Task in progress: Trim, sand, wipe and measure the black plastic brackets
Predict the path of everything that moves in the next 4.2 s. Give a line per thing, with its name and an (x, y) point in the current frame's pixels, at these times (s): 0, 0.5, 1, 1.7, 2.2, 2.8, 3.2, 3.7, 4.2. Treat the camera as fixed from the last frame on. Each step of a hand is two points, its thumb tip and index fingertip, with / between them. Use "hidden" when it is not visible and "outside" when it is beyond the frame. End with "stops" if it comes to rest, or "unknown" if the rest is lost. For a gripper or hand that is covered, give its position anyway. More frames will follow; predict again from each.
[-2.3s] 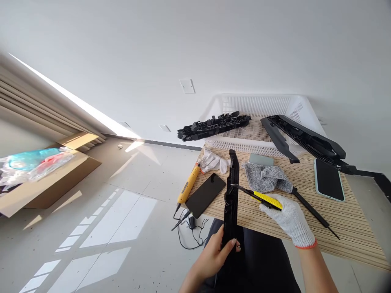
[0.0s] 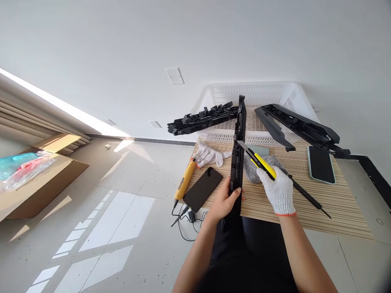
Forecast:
long black plastic bracket: (237, 160) (237, 150) (240, 152) (236, 144) (246, 124) (248, 122) (245, 123) (242, 122) (237, 122)
yellow utility knife: (260, 162) (267, 179) (271, 186) (262, 192) (272, 187) (264, 191) (268, 194) (268, 192) (263, 198)
left hand: (240, 187)/(239, 185) (236, 183)/(239, 177) (241, 199)/(241, 193) (242, 200)/(242, 180) (240, 189)/(234, 171) (224, 178)/(233, 175) (222, 177)/(233, 175) (236, 190)/(232, 175) (236, 187)/(232, 175)
right hand: (258, 168)/(262, 168) (262, 188)/(264, 187) (267, 193)/(272, 194) (262, 199)/(269, 199) (269, 195)/(274, 198) (265, 199)/(268, 198) stops

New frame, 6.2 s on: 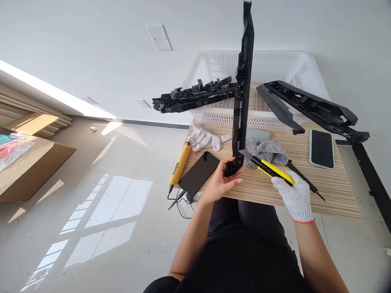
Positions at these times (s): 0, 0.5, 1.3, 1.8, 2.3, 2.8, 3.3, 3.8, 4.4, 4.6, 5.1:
long black plastic bracket: (242, 96) (242, 105) (244, 109) (246, 108) (249, 110) (250, 109) (249, 115) (250, 109) (250, 107) (252, 104) (231, 104)
yellow utility knife: (271, 169) (273, 159) (249, 166) (247, 166) stops
green and white sanding block: (258, 134) (258, 134) (258, 134) (258, 134) (258, 134) (258, 134) (258, 133) (256, 135) (252, 139) (254, 138) (268, 160)
gray speckled cloth: (268, 151) (268, 151) (252, 147) (249, 145) (226, 145) stops
black caliper: (304, 178) (304, 178) (304, 178) (304, 178) (291, 168) (295, 157) stops
left hand: (241, 180)/(234, 161) (236, 174)/(233, 166) (236, 171)/(234, 167) (238, 172)/(235, 167) (239, 173)/(236, 169) (239, 175)/(236, 169) (238, 176)/(236, 170) (239, 175)/(234, 166) (240, 176)/(231, 164) (237, 173)/(224, 165) (237, 172)/(230, 166)
right hand: (270, 177)/(272, 173) (276, 171)/(277, 158) (253, 160)/(253, 148) (246, 152)/(244, 146) (273, 175)/(270, 179) (271, 160)/(278, 161) (266, 133)/(267, 131) (258, 140)/(258, 132) (243, 144)/(252, 133) (244, 145)/(257, 132) (270, 165)/(276, 162)

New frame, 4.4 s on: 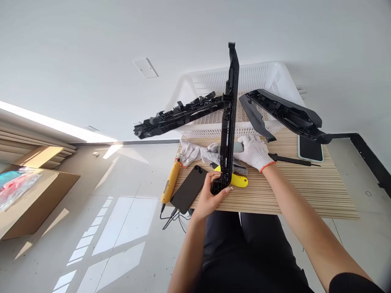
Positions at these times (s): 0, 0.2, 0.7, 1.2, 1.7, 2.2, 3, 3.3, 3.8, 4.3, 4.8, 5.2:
long black plastic bracket: (229, 119) (229, 116) (209, 119) (211, 123) (212, 118) (211, 120) (215, 125) (215, 124) (214, 122) (215, 128) (210, 130) (221, 127)
green and white sanding block: (239, 147) (241, 146) (249, 170) (228, 188) (225, 181) (219, 187) (241, 179) (224, 188) (230, 181) (221, 215) (255, 187) (234, 182)
left hand: (229, 188)/(219, 176) (224, 185)/(212, 178) (223, 184)/(219, 178) (230, 193)/(225, 181) (230, 192)/(228, 180) (231, 192)/(229, 182) (235, 196)/(230, 185) (231, 195)/(229, 188) (230, 194)/(228, 186) (233, 197)/(228, 185) (223, 186)/(219, 180) (227, 191)/(218, 165)
right hand: (232, 154)/(239, 141) (233, 154)/(244, 140) (253, 173)/(261, 169) (234, 185)/(239, 167) (231, 173)/(236, 162) (226, 175)/(233, 163) (248, 196)/(257, 172) (231, 195)/(236, 188) (235, 191)/(235, 185) (234, 215)/(232, 212) (255, 190)/(258, 180) (237, 176)/(243, 171)

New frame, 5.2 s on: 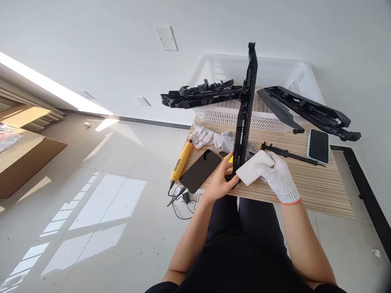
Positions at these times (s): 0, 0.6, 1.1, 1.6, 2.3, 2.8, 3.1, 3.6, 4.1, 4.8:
long black plastic bracket: (245, 114) (242, 113) (246, 113) (246, 112) (246, 112) (245, 111) (240, 115) (241, 116) (240, 116) (236, 114)
green and white sanding block: (253, 168) (243, 151) (246, 151) (247, 154) (248, 151) (247, 149) (265, 138) (252, 151) (254, 143) (266, 142)
right hand: (253, 163)/(257, 160) (245, 147)/(249, 125) (249, 146)/(252, 122) (252, 146)/(254, 126) (255, 141)/(257, 124) (251, 142)/(255, 126) (267, 144)/(264, 140) (255, 154)/(256, 155) (250, 147)/(259, 153) (259, 146)/(266, 154)

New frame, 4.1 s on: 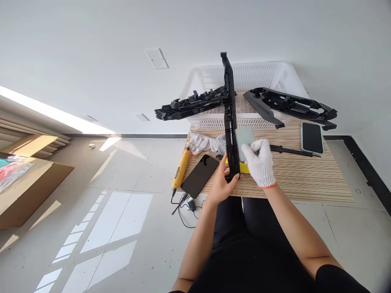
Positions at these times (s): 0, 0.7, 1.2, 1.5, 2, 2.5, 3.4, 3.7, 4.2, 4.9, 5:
long black plastic bracket: (230, 119) (226, 118) (230, 147) (231, 148) (237, 159) (234, 158) (233, 151) stops
green and white sanding block: (246, 142) (257, 139) (262, 148) (257, 161) (255, 147) (260, 145) (244, 154) (247, 153) (233, 157) (245, 149) (246, 145)
left hand: (239, 173)/(224, 152) (239, 174)/(223, 153) (236, 171)/(230, 157) (228, 169)/(226, 156) (233, 168)/(235, 164) (230, 169)/(233, 161) (228, 168)/(232, 160) (228, 168)/(231, 160) (227, 168)/(232, 160) (230, 169)/(234, 164) (230, 169)/(233, 163)
right hand: (242, 146)/(251, 151) (251, 145)/(259, 151) (256, 159)/(264, 139) (254, 160)/(260, 168) (250, 147)/(252, 154) (254, 146)/(256, 154) (249, 150)/(250, 159) (249, 152)/(251, 159) (243, 166)/(238, 154) (245, 150)/(257, 131) (246, 149)/(259, 133)

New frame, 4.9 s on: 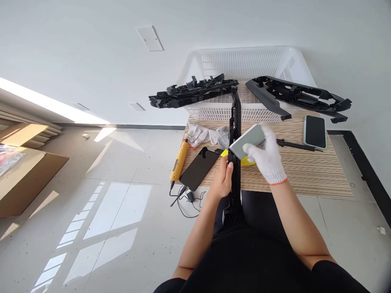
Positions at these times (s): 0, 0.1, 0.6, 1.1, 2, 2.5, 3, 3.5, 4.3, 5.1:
long black plastic bracket: (235, 146) (234, 147) (235, 148) (234, 153) (223, 155) (226, 154) (229, 153) (229, 152) (229, 154) (231, 170)
green and white sanding block: (247, 142) (248, 138) (242, 146) (251, 140) (239, 157) (263, 140) (244, 150) (244, 150) (257, 154) (246, 141)
left hand: (231, 163)/(234, 157) (231, 163)/(234, 156) (231, 163)/(234, 157) (237, 165)/(237, 159) (224, 162)/(226, 160) (228, 163)/(229, 161) (229, 167)/(227, 157) (227, 166)/(226, 156) (228, 166)/(227, 154) (229, 162)/(232, 163)
right hand: (247, 143)/(260, 123) (248, 142)/(262, 126) (243, 146)/(248, 156) (245, 143)/(248, 148) (236, 165)/(239, 163) (256, 145)/(259, 147) (240, 152)/(241, 152) (242, 153)/(243, 153) (254, 157)/(253, 142) (251, 149)/(242, 140)

